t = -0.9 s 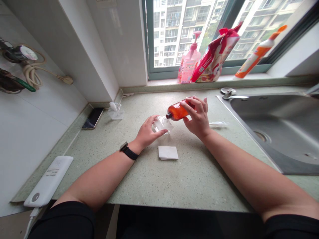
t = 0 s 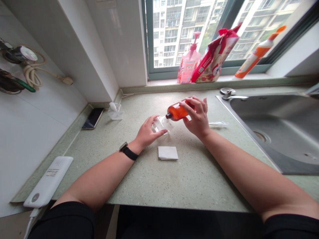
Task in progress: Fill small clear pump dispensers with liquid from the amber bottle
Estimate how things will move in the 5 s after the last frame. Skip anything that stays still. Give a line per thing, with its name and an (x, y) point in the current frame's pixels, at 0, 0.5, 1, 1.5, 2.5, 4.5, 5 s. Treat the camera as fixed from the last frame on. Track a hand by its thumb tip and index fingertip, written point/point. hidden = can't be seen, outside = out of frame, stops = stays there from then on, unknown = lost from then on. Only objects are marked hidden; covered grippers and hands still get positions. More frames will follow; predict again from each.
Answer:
amber bottle: (179, 111) (179, 111) (179, 111) (179, 111) (179, 111) (189, 107) (189, 107)
clear square dispenser bottle: (161, 125) (161, 125) (161, 126) (161, 125) (160, 124) hidden (159, 119)
right hand: (184, 115)/(180, 102) (185, 115)/(179, 102) (184, 115)/(179, 102) (184, 115)/(178, 102) (182, 115)/(178, 102) (192, 103)/(200, 96) (206, 115)/(203, 115)

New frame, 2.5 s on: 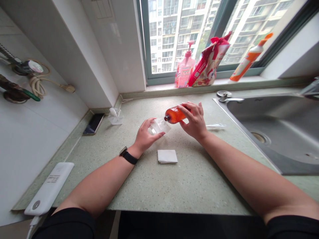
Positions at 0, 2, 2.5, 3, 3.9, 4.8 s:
amber bottle: (176, 115) (185, 111) stops
clear square dispenser bottle: (159, 127) hidden (158, 123) (157, 124) (170, 134) (167, 130)
folded white tissue: (167, 157) (167, 157) (167, 157) (167, 157) (182, 128) (181, 132)
right hand: (181, 118)/(176, 106) (190, 106)/(197, 100) (203, 118)/(200, 118) (170, 155)/(168, 151) (188, 130)/(183, 125) (181, 134)/(177, 127)

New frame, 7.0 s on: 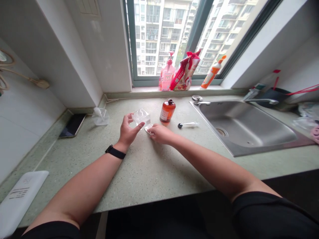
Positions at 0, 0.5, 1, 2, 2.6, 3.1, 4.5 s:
clear square dispenser bottle: (142, 119) (149, 125) (148, 128) stops
white pump head with tube: (190, 124) (190, 124) (191, 122) (151, 109) (157, 112) (149, 118) (149, 119)
folded white tissue: (149, 131) (154, 134) stops
left hand: (143, 123)/(133, 115) (151, 132)/(142, 121) (150, 134)/(142, 125) stops
right hand: (150, 137)/(148, 136) (185, 122)/(184, 122) (189, 127)/(187, 125) (149, 108)/(152, 108) (152, 117)/(151, 112) (150, 124)/(143, 120) (143, 112)/(144, 117)

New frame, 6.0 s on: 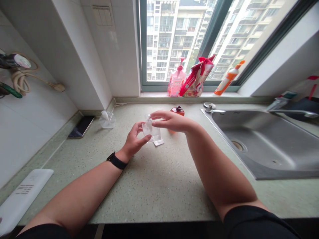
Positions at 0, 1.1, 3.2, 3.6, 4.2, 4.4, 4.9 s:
clear square dispenser bottle: (152, 131) (153, 135) hidden hidden (194, 120) stops
white pump head with tube: (150, 120) (151, 122) hidden hidden (199, 111) stops
folded white tissue: (159, 143) (159, 143) (149, 128) (156, 143) (162, 166) stops
left hand: (152, 136)/(146, 124) (153, 138)/(149, 125) (146, 127)/(145, 129) (155, 134)/(152, 137) (162, 153)/(166, 145) (162, 152)/(161, 149) (159, 154)/(162, 156)
right hand: (150, 125)/(146, 121) (150, 131)/(147, 128) unknown

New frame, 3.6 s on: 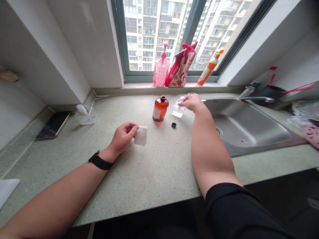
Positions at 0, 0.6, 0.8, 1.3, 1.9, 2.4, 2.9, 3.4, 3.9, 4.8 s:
folded white tissue: (141, 135) (148, 157) stops
clear square dispenser bottle: (87, 118) (87, 118) (87, 118) (87, 118) (87, 118) (95, 112) (136, 131) (140, 136) stops
white pump head with tube: (82, 110) (82, 110) (82, 110) (82, 110) (82, 110) (89, 111) (148, 128) (152, 131) (147, 126) (150, 129)
left hand: (139, 126)/(137, 130) (148, 144)/(152, 136) (148, 144)/(147, 141) (145, 146)/(148, 148) (89, 112)/(65, 103) (99, 113)/(87, 110) (142, 139)/(136, 122) (143, 141)/(141, 126) stops

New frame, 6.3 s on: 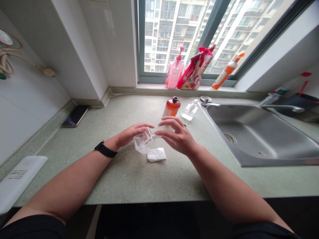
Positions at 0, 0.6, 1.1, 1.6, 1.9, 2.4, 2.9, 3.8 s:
clear square dispenser bottle: (143, 141) (148, 137) (143, 128) (145, 127) (145, 127) (144, 125) stops
white pump head with tube: (155, 133) (159, 129) (155, 125) (162, 126) (163, 126) (190, 117) (193, 125) (191, 127)
left hand: (148, 130)/(154, 129) (150, 137)/(150, 121) (150, 137)/(148, 118) (151, 135)/(148, 119) (151, 135)/(148, 118) (148, 131)/(145, 116) (146, 130)/(145, 115) (147, 130)/(142, 116)
right hand: (161, 134)/(155, 136) (158, 132)/(163, 112) (161, 127)/(164, 120) (159, 130)/(160, 123) (161, 129)/(161, 124) (185, 121)/(183, 116) (194, 130)/(189, 122) (185, 115)/(186, 113)

